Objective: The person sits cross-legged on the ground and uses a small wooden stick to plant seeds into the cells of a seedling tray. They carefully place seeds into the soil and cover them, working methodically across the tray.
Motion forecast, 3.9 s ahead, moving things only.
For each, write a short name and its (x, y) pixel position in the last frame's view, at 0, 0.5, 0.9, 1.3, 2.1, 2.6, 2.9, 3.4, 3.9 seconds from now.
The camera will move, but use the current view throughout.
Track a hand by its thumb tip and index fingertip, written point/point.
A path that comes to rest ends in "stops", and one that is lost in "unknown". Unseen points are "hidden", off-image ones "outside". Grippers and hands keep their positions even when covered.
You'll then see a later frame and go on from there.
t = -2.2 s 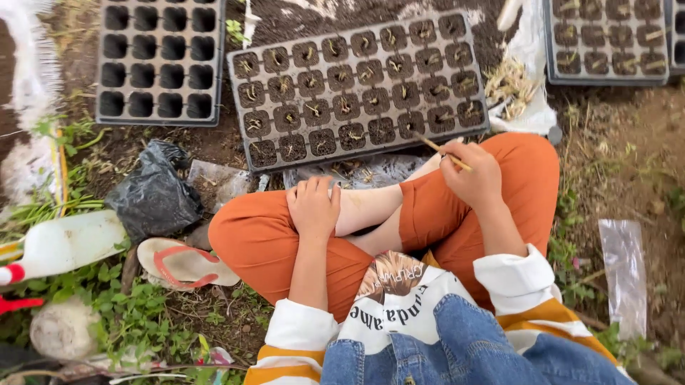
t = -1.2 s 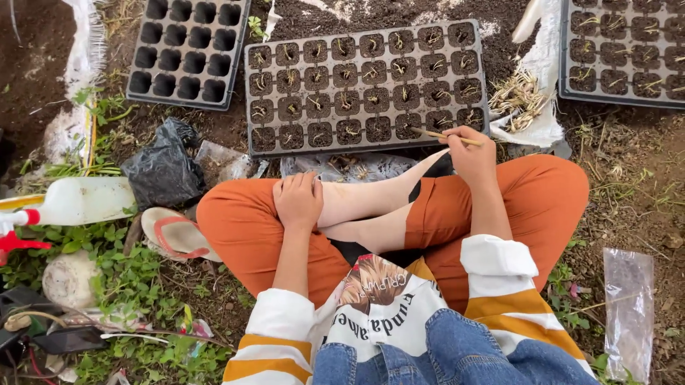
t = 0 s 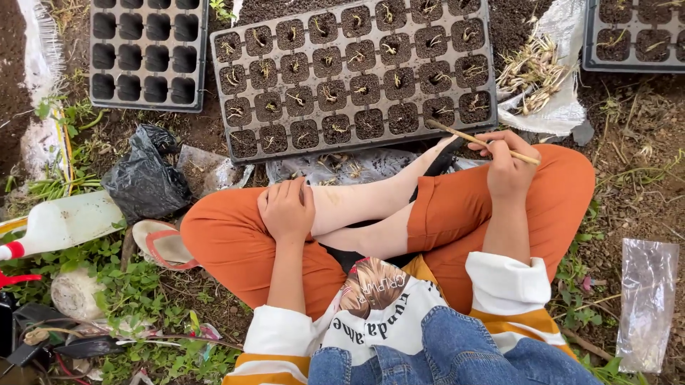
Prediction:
small wooden stick: (484, 142) (486, 143) (484, 138) (487, 135) (496, 135) (474, 135) (464, 136) stops
left hand: (305, 183)/(304, 180) (305, 184)/(304, 182) (305, 186)/(305, 183) (305, 188)/(306, 182) (465, 164)/(479, 152) (265, 223)/(218, 213) (242, 201)/(213, 191) (245, 197)/(224, 186) (247, 197)/(225, 186)
right hand: (492, 145)/(475, 138) (493, 146)/(477, 140) (494, 143)/(477, 135) (496, 140)/(480, 131) (499, 136)/(483, 125) (483, 144)/(467, 136) (477, 145)/(461, 137) stops

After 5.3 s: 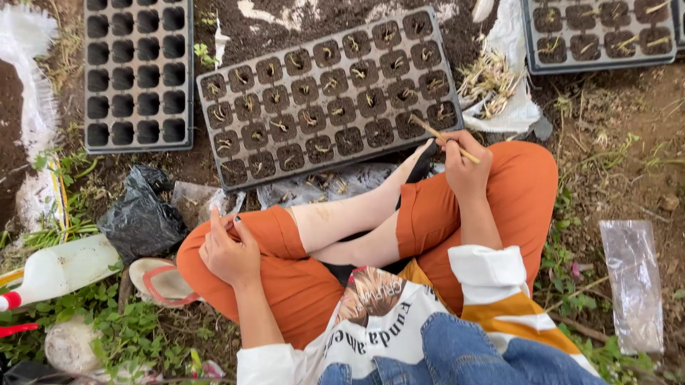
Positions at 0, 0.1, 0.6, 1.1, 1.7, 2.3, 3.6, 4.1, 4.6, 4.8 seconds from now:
small wooden stick: (444, 139) (445, 141) (477, 142) (475, 143) (481, 133) (464, 140) (479, 114) (468, 100) stops
right hand: (455, 146)/(439, 140) (453, 147)/(438, 140) (481, 148)/(469, 143) (483, 147)/(471, 143) (484, 139)/(473, 133) (473, 145)/(461, 139) (479, 113)/(469, 105) (476, 103)/(465, 96) (476, 105)/(462, 98) (475, 107)/(461, 99)

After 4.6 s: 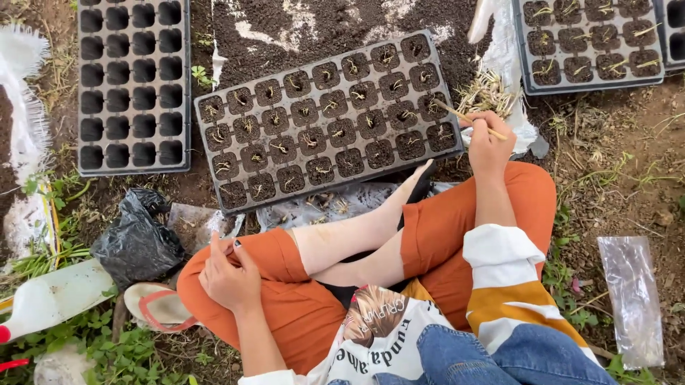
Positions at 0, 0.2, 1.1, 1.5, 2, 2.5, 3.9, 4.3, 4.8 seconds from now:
small wooden stick: (469, 120) (467, 120) (464, 131) (466, 136) (464, 137) (469, 137) (437, 144) (431, 143) (445, 140)
right hand: (478, 125)/(464, 117) (477, 127)/(463, 119) (474, 135)/(460, 130) (478, 138)/(463, 135) (474, 140)/(459, 135) (478, 139)/(463, 136) (448, 149)/(433, 142) (441, 146)/(429, 140) (457, 144)/(441, 139)

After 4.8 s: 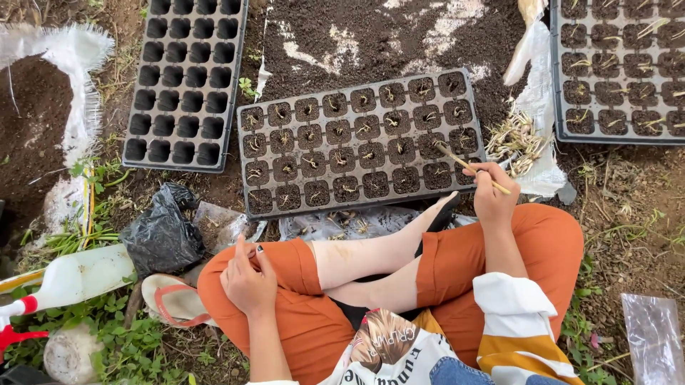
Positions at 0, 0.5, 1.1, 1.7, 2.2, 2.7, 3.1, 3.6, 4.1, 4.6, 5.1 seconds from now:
small wooden stick: (473, 169) (471, 167) (442, 177) (440, 170) (442, 174) (429, 180) (428, 179) (421, 181) (407, 187) (407, 184) (402, 186)
right hand: (485, 175)/(469, 168) (482, 172)/(466, 164) (452, 182)/(438, 177) (449, 177)/(434, 172) (451, 179)/(436, 176) (440, 186)/(426, 182) (437, 184)/(424, 179) (427, 183)/(417, 180) (417, 188)/(403, 190) stops

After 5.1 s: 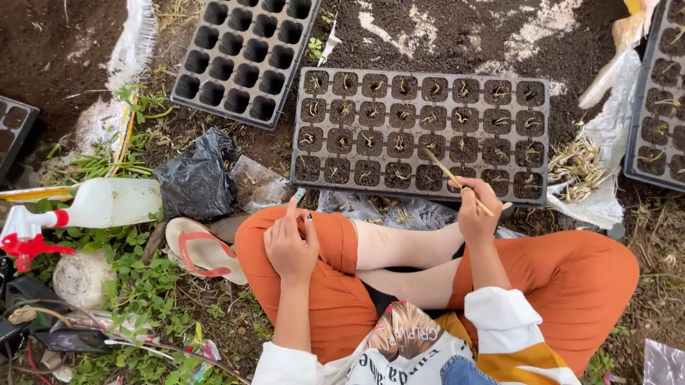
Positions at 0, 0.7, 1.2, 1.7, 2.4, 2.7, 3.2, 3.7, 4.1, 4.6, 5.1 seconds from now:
small wooden stick: (458, 182) (445, 181) (436, 166) (447, 171) (431, 174) (433, 176) (443, 173) (439, 173) (406, 173) (405, 162) (406, 165)
right hand: (471, 190)/(455, 182) (456, 186)/(438, 181) (449, 170)/(431, 166) (457, 176)/(440, 173) (441, 180)/(425, 175) (446, 181)/(429, 176) (453, 179)/(438, 174) (448, 180)/(433, 174) (415, 177)/(401, 173) (415, 167)/(400, 162) (416, 169)/(400, 166)

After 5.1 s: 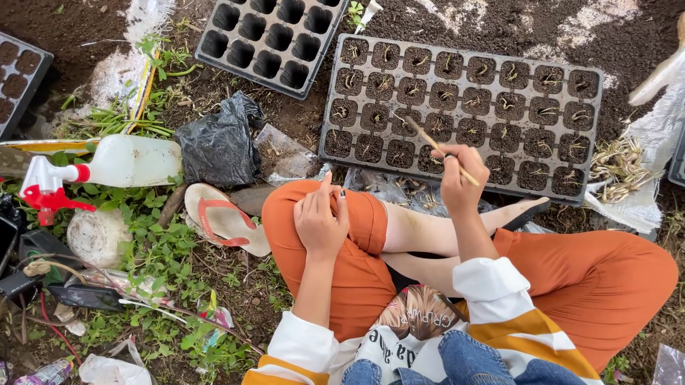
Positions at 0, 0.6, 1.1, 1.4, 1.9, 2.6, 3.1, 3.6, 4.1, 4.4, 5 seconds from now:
small wooden stick: (442, 151) (420, 151) (437, 158) (421, 177) (433, 212) (393, 216) (415, 183) (388, 141) (354, 123) stops
left hand: (338, 192)/(332, 173) (340, 187)/(333, 168) (336, 187)/(327, 167) (363, 202)/(355, 181) (409, 232)/(428, 214) (379, 210)/(380, 189) (65, 93)/outside (168, 122)/(99, 112) (278, 129)/(271, 120) (276, 132)/(268, 126) (275, 131)/(269, 126)
right hand: (453, 155)/(435, 151) (431, 158)/(416, 153) (437, 170)/(427, 157) (424, 185)/(411, 181) (446, 225)/(454, 202) (399, 228)/(392, 212) (429, 198)/(416, 189) (395, 152)/(388, 141) (360, 130)/(350, 121) stops

